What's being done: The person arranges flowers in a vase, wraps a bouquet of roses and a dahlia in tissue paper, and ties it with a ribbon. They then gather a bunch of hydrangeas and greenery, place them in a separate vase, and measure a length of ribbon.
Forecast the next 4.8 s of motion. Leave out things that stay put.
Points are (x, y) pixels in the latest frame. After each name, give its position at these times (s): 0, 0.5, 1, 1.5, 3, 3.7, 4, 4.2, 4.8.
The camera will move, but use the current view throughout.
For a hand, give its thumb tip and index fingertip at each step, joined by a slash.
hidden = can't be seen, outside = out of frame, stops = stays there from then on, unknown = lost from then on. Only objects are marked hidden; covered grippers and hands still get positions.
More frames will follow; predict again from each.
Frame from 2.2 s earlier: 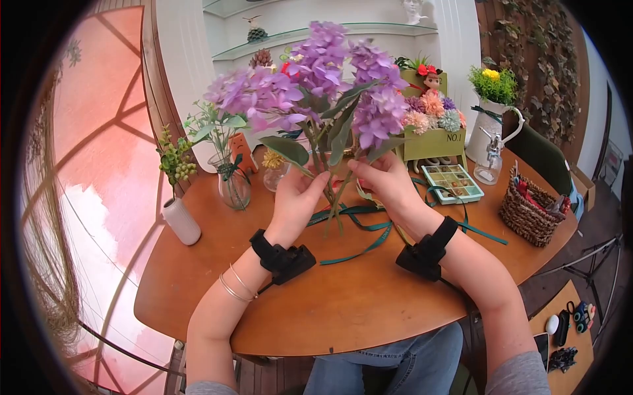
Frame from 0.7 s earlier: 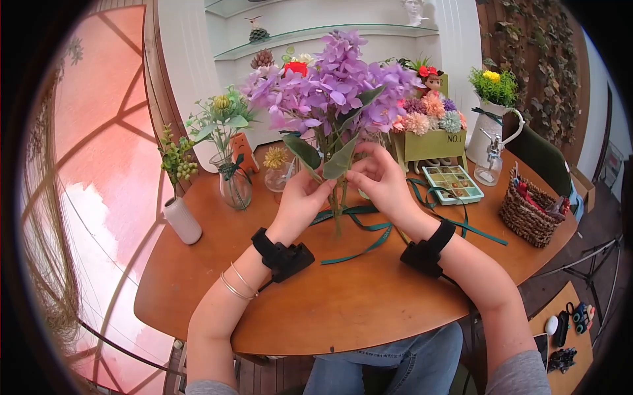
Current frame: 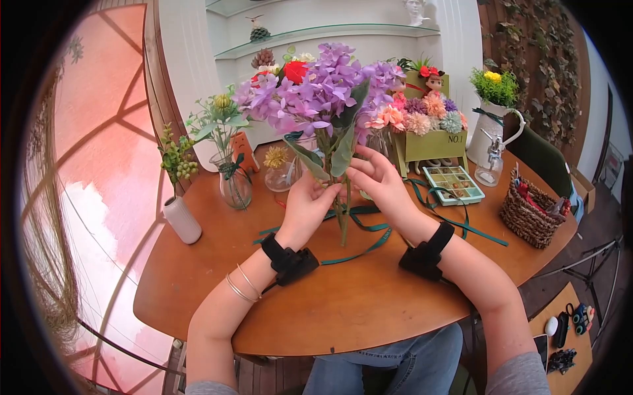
bunch of purple hydrangeas: (326, 104) (318, 103) (343, 101) (332, 112) (327, 109) (350, 104) (338, 104) (336, 103) (328, 109)
left hand: (337, 187)/(337, 172) (330, 178)/(325, 162) (340, 190)/(341, 172) (348, 195)/(350, 176) (341, 192)/(337, 164) (346, 193)/(345, 173) (345, 191)/(347, 171) (342, 189)/(344, 167) (346, 193)/(357, 180)
right hand: (352, 173)/(355, 149) (360, 166)/(364, 149) (350, 167)/(354, 165) (345, 180)/(351, 175) (451, 80)/(438, 74) (350, 199)/(347, 195) (352, 195)/(350, 196) (347, 188)/(351, 192) (346, 186)/(352, 177)

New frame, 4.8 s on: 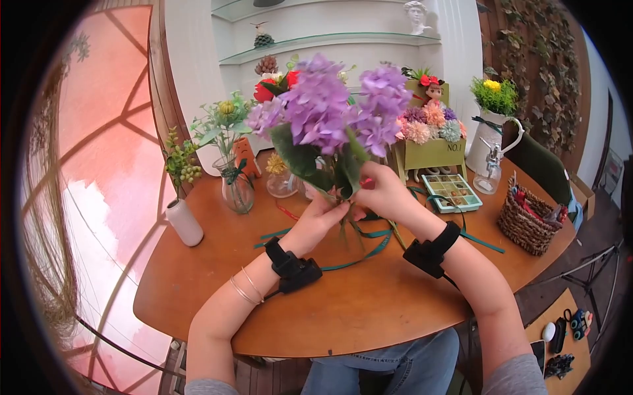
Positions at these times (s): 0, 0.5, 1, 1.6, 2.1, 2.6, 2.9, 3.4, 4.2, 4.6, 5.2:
bunch of purple hydrangeas: (329, 118) (340, 125) (337, 140) (327, 168) (345, 220) (359, 202) (315, 135) (347, 134) (351, 139) (358, 144) (351, 154)
left hand: (346, 200)/(357, 187) (352, 215)/(361, 208) (337, 193)/(341, 184) (332, 201)/(334, 191) (331, 212)/(336, 204) (321, 183)/(326, 176) (326, 177)/(328, 161) (353, 199)/(353, 188) (337, 185)/(337, 174) (350, 196)/(352, 186) (357, 204)/(357, 190)
right hand: (345, 193)/(352, 185) (332, 207)/(334, 200) (351, 189)/(347, 177) (332, 220)/(332, 200) (329, 230)/(322, 210) (336, 202)/(334, 191) (373, 155)/(369, 150) (358, 172)/(349, 168) (361, 165)/(361, 149) (361, 165)/(362, 151) (356, 179)/(355, 172)

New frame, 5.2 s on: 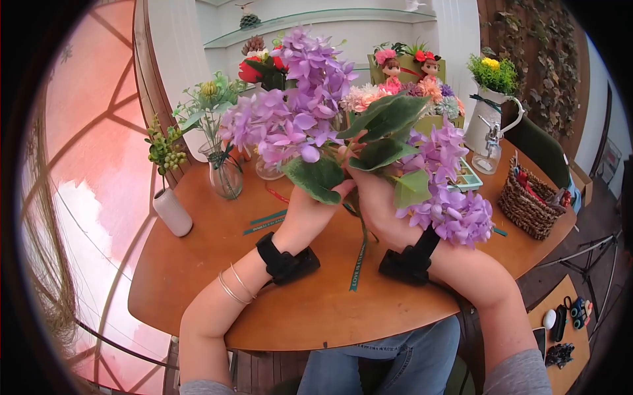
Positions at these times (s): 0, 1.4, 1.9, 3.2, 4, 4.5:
bunch of purple hydrangeas: (341, 128) (333, 122) (344, 122) (315, 103) (297, 105) (308, 91)
left hand: (349, 183)/(349, 169) (307, 149)/(311, 136) (323, 168)/(322, 163) (335, 167)/(326, 174) (316, 156)/(317, 151) (316, 156)/(316, 147)
right hand: (347, 156)/(346, 149) (329, 181)/(331, 185) (342, 190)/(339, 188) (340, 153)/(348, 171) (363, 133)/(353, 141) (349, 139)/(354, 132)

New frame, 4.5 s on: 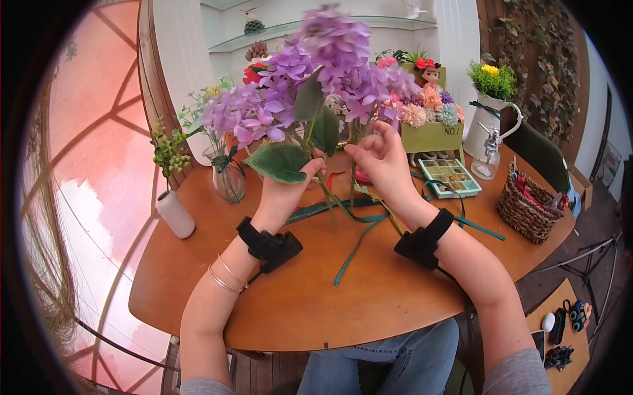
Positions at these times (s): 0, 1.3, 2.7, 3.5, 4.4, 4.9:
bunch of purple hydrangeas: (312, 99) (327, 109) (321, 109) (325, 110) (314, 111) (316, 106)
left hand: (319, 161)/(319, 153) (348, 184)/(343, 183) (340, 175)/(335, 174) (331, 175)/(323, 167) (320, 165)/(324, 167) (309, 159)/(313, 158)
right hand: (351, 146)/(356, 139) (342, 178)/(343, 172) (339, 197)/(329, 184) (328, 187)/(323, 179) (332, 170)/(324, 161) (335, 171)/(325, 155)

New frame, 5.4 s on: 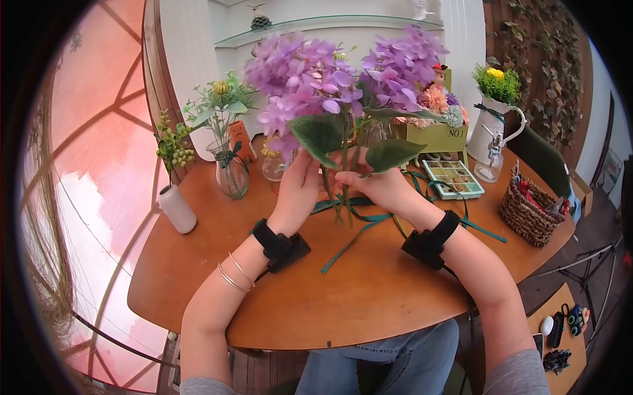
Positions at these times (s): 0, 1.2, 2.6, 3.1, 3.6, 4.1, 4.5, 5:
bunch of purple hydrangeas: (336, 99) (339, 110) (327, 112) (331, 113) (329, 113) (360, 117) (345, 107) (374, 118)
left hand: (317, 162)/(325, 149) (336, 176)/(347, 176) (344, 173)/(348, 164) (350, 184)/(354, 159) (347, 185)/(356, 168) (318, 157)/(332, 156) (329, 166)/(333, 163) (355, 188)/(334, 182)
right hand: (338, 175)/(332, 162) (341, 188)/(334, 186) (331, 205)/(327, 188) (338, 206)/(325, 191) (334, 200)/(325, 176) (344, 176)/(341, 175) (347, 179)/(347, 187) (343, 183)/(338, 179)

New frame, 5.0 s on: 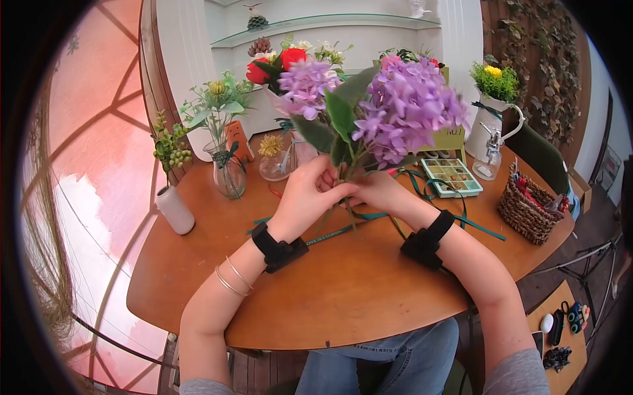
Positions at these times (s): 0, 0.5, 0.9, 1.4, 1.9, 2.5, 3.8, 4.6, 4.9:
bunch of purple hydrangeas: (371, 117) (347, 121) (351, 122) (395, 135) (412, 116) (350, 115) (356, 125) (368, 133) (356, 119)
left hand: (352, 187)/(331, 181) (349, 184)/(338, 172) (350, 180)/(335, 180) (307, 144)/(310, 159) (246, 116)/(253, 134) (343, 177)/(339, 181) (342, 213)/(353, 188) (366, 214)/(375, 204) (366, 206)/(373, 194)
right hand: (340, 182)/(335, 178) (340, 198)/(330, 182) (337, 202)/(331, 186) (343, 158)/(338, 161) (361, 153)/(357, 162) (342, 200)/(333, 202) (343, 215)/(337, 213) (344, 235)/(346, 237) (343, 230)/(338, 223)

